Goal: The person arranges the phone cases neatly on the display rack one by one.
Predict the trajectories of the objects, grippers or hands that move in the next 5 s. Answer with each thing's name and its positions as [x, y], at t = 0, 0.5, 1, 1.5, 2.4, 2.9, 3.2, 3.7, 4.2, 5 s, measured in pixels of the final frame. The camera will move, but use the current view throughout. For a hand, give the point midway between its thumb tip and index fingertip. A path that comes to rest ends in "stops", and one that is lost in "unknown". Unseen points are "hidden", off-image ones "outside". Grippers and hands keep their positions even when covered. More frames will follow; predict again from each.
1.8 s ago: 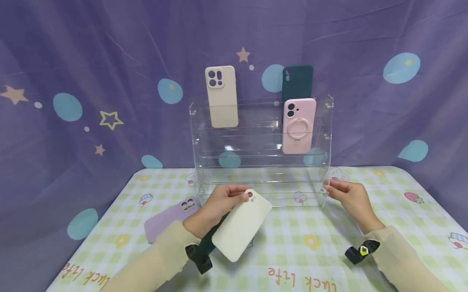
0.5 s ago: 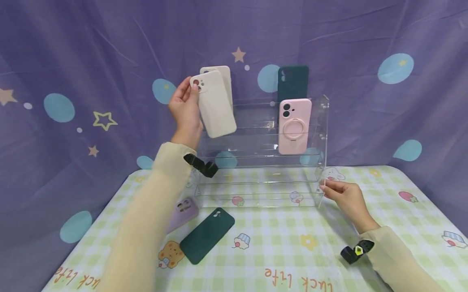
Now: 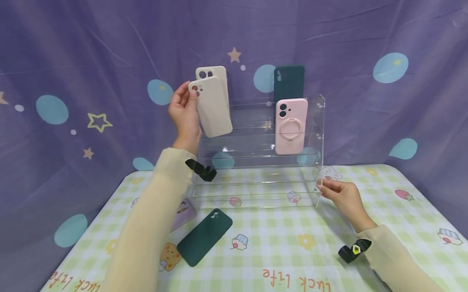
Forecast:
small cream phone case: [212, 107] [213, 118] [215, 129] stops
dark green phone case: [205, 237] [205, 237] [205, 237] [205, 237] [205, 237] [205, 237] [205, 237] [206, 239] [208, 242] [208, 255]
left hand: [188, 85] [191, 95] [196, 107] [195, 109] [210, 189] [212, 209] [214, 213] [213, 217] [218, 220] [222, 221]

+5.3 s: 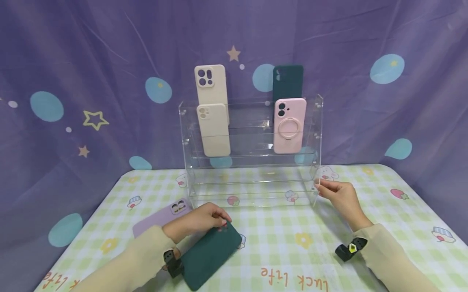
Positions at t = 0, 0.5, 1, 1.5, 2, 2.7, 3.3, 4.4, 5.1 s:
dark green phone case: [211, 255] [243, 221] [274, 163] [288, 135] [289, 136] [286, 144] [290, 152] [289, 155] [288, 156]
left hand: [223, 221] [243, 186] [260, 133] [265, 113] [262, 117] [267, 124] [277, 129] [276, 135] [274, 134]

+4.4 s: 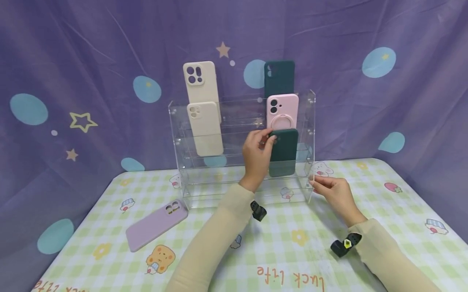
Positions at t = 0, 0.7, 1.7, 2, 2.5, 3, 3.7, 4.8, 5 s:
lilac phone case: [156, 225] [156, 225] [156, 225] [156, 225] [156, 225] [156, 225] [154, 234] [154, 240] [154, 238]
left hand: [269, 132] [267, 131] [227, 150] [181, 168] [165, 198] [168, 208] [166, 211] [157, 207] [159, 204]

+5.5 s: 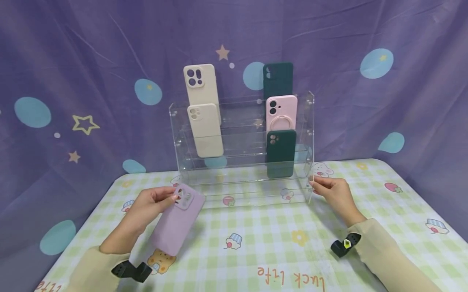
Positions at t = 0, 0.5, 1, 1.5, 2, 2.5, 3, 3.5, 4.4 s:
lilac phone case: [177, 220] [195, 178] [205, 148] [198, 136] [201, 147] [208, 154] [209, 157] stops
left hand: [171, 192] [176, 156] [181, 131] [171, 125] [179, 134] [188, 139] [189, 143] [188, 144] [186, 145]

